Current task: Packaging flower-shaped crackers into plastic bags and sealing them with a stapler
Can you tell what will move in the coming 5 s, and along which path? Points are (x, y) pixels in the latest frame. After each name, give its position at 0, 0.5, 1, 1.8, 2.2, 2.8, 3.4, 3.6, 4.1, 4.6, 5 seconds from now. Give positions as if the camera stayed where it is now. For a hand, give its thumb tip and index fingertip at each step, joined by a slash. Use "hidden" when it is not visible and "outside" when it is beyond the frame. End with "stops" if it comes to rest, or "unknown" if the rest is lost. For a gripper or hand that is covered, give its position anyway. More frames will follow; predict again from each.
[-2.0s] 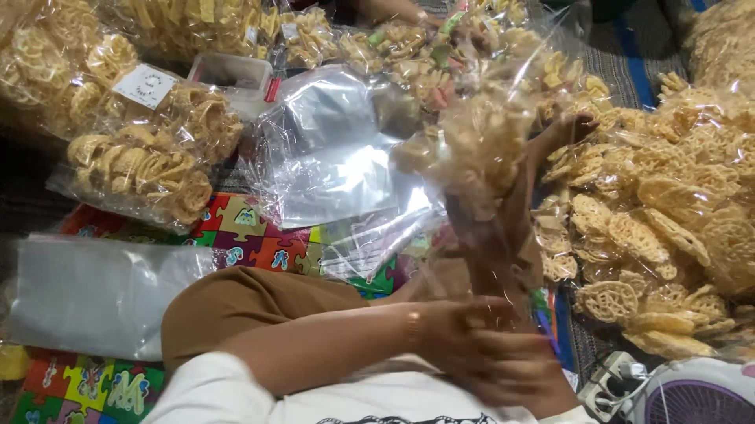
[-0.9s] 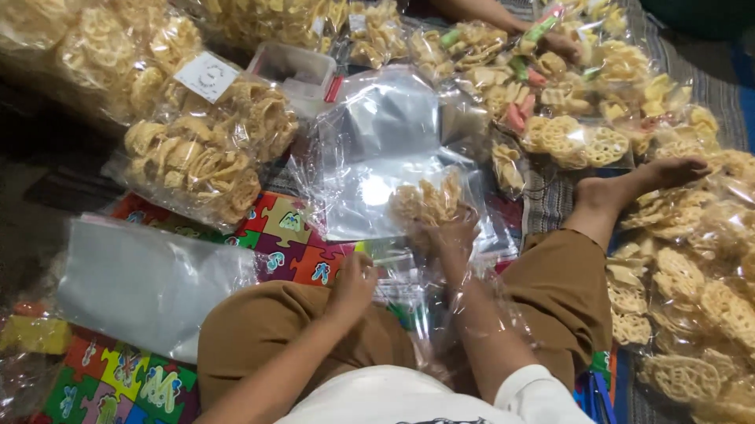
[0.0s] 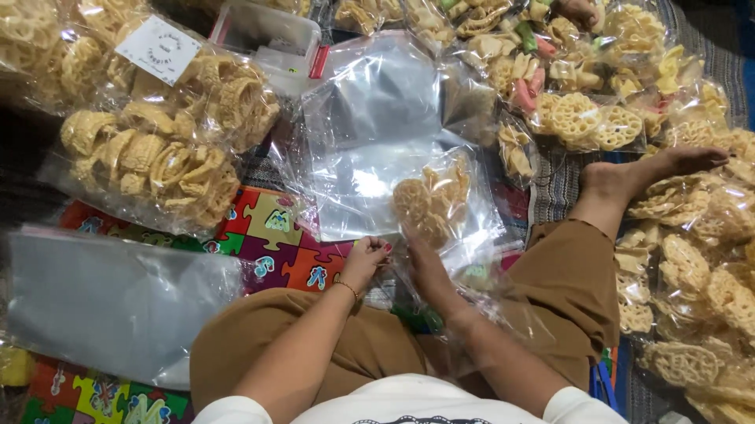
large clear plastic bag: (446, 245) (437, 228) (428, 226) (419, 208) (420, 213) (431, 215) stops
bunch of wrapped cracker packets: (432, 200) (436, 171) (437, 170) (421, 156) stops
small packet of flower crackers: (684, 266) (684, 266) (684, 266) (684, 266) (684, 266) (684, 266) (572, 359) (553, 379) (481, 394) (465, 376) (456, 378)
left hand: (391, 247)/(387, 245) (364, 229)/(362, 228) (371, 230)/(364, 228) (372, 221)/(362, 222) (350, 219)/(345, 224) (335, 296)/(311, 275) outside/(533, 369) (507, 407)/(529, 364) (482, 421)/(457, 337) (465, 378)/(439, 328) (421, 342)/(418, 314)
right hand: (405, 260)/(400, 228) (400, 216)/(406, 185) (419, 221)/(448, 222) (418, 247)/(428, 226) (496, 369)/(479, 352) (661, 285)/(668, 282) (657, 405)/(640, 372) outside/(626, 364) (495, 412)/(519, 359) outside/(471, 404) (494, 421)/(493, 398)

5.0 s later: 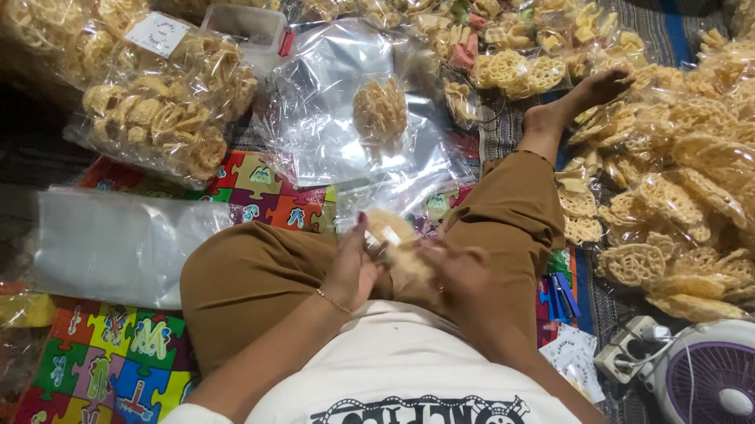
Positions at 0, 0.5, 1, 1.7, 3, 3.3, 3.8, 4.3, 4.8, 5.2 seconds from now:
small packet of flower crackers: (396, 245) (474, 262) (394, 201) (365, 119) hidden hidden hidden hidden hidden hidden
small packet of flower crackers: (579, 214) (579, 214) (579, 214) (579, 214) (579, 214) (614, 217) (441, 218) (409, 228) (493, 255) (409, 230)
left hand: (366, 220)/(372, 217) (371, 251)/(375, 239) (373, 239)/(392, 224) (380, 246)/(397, 230) (393, 254)/(385, 236) (395, 253)/(384, 233) (434, 245)/(424, 211) (412, 244)/(394, 218) (383, 252)/(381, 244) (376, 247)/(382, 214)
right hand: (434, 282)/(424, 250) (505, 297)/(499, 275) (420, 219)/(407, 215) (380, 134)/(385, 139) (574, 244)/(589, 238) (609, 254)/(621, 231) (501, 255)/(527, 218) (436, 280)/(447, 237) (533, 281)/(528, 251) (426, 243)/(435, 219)

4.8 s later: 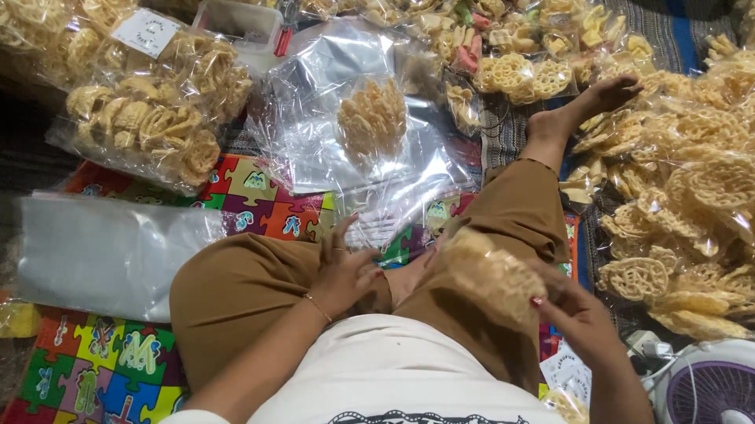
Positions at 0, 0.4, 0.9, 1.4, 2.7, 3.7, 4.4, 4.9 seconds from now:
large clear plastic bag: (383, 163) (379, 163) (375, 164) (380, 161) (409, 168) stops
small packet of flower crackers: (492, 273) (405, 242) (373, 179) (360, 164) (372, 131) hidden hidden hidden
small packet of flower crackers: hidden hidden hidden hidden hidden (638, 220) (621, 226) (564, 237)
left hand: (378, 267)/(376, 259) (372, 259)/(378, 226) (372, 260)/(388, 246) (377, 259)/(393, 242) (377, 272)/(381, 251) (376, 259)/(379, 236) (390, 273)/(380, 235) (393, 279)/(377, 238)
right hand: (533, 302)/(527, 270) (423, 257)/(432, 232) (378, 202)/(384, 202) (376, 194)/(382, 186) (359, 144)/(355, 165) (556, 243)/(580, 234) (621, 250)/(638, 237) (602, 251)/(585, 244)

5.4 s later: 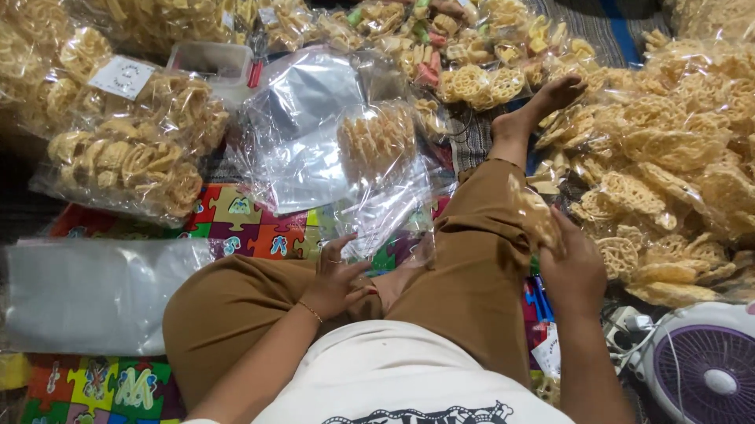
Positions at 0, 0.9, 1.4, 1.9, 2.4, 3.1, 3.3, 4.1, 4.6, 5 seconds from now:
large clear plastic bag: (383, 183) (382, 179) (379, 182) (372, 189) (360, 195) (350, 204) (350, 200) (370, 179) (372, 172) (365, 171)
small packet of flower crackers: (537, 218) (395, 252) (353, 178) (336, 162) (319, 170) hidden hidden hidden hidden hidden
left hand: (376, 289)/(368, 267) (355, 269)/(385, 249) (360, 278)/(363, 259) (363, 289)/(359, 286) (356, 297)/(351, 293) (362, 165)/(361, 139) (361, 174)/(358, 147) (423, 211)/(429, 196) (375, 267)/(356, 259) (363, 269)/(359, 261)
right hand: (538, 251)/(550, 216) (416, 262)/(413, 248) (353, 209)/(373, 184) (337, 198)/(345, 186) (343, 214)/(342, 207) (351, 208)/(367, 203) (349, 187)/(353, 181) (503, 97)/(522, 107) (344, 204)/(337, 195) (347, 184)/(350, 185)

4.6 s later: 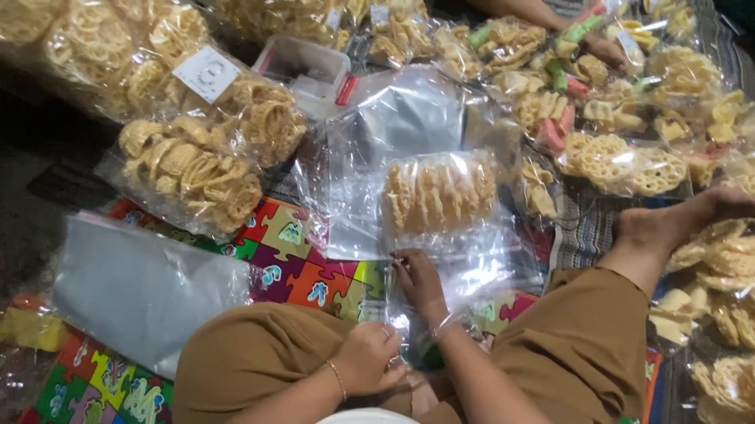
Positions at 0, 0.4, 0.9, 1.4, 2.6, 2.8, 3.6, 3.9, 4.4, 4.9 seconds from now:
large clear plastic bag: (442, 238) (433, 236) (427, 232) (431, 232) (434, 237) (435, 235) (434, 241) (438, 240) (440, 239) (433, 244)
small packet of flower crackers: hidden hidden hidden hidden hidden hidden (752, 409) (752, 409) (725, 411) (625, 411)
left hand: (412, 370)/(392, 349) (397, 362)/(395, 350) (391, 353)/(394, 337) (397, 350)/(406, 345) (389, 338)/(423, 329) (389, 340)/(423, 330) (408, 367)/(423, 346) (403, 357)/(423, 344) stops
right hand: (398, 263)/(393, 251) (409, 252)/(411, 247) (422, 253)/(444, 239) (445, 318)/(454, 280) (460, 326)/(455, 297) (450, 330)/(449, 313) (586, 369)/(613, 346) (662, 390)/(691, 388) (720, 418)/outside outside/(618, 415)

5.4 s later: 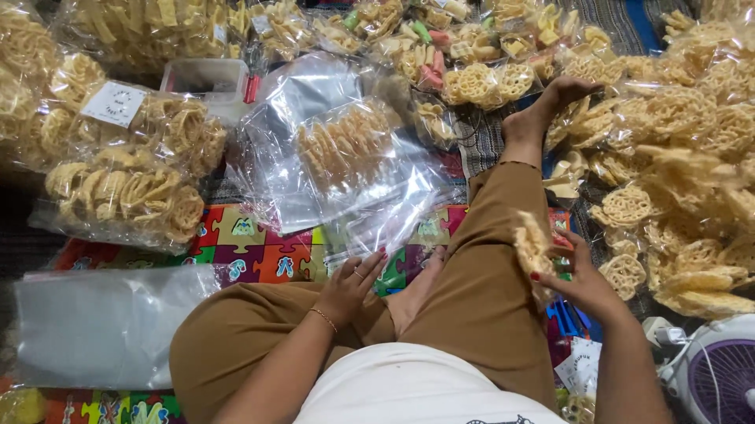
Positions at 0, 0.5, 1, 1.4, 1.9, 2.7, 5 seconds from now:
small packet of flower crackers: (534, 253) (399, 241) (363, 197) (358, 179) (358, 181) (350, 178) (350, 178)
small packet of flower crackers: (622, 274) (622, 274) (622, 274) (622, 274) (622, 274) (622, 274) (588, 268)
left hand: (365, 275)/(386, 260) (371, 286)/(395, 260) (375, 287)/(398, 275) (364, 289)/(384, 277) (347, 282)/(371, 267) (362, 282)/(373, 263) (383, 316)/(382, 310)
right hand: (537, 280)/(549, 236) (400, 243)/(408, 224) (363, 207)/(378, 180) (351, 200)/(379, 175) (353, 198)/(379, 177) (361, 218)/(375, 195) (526, 53)/(588, 76)

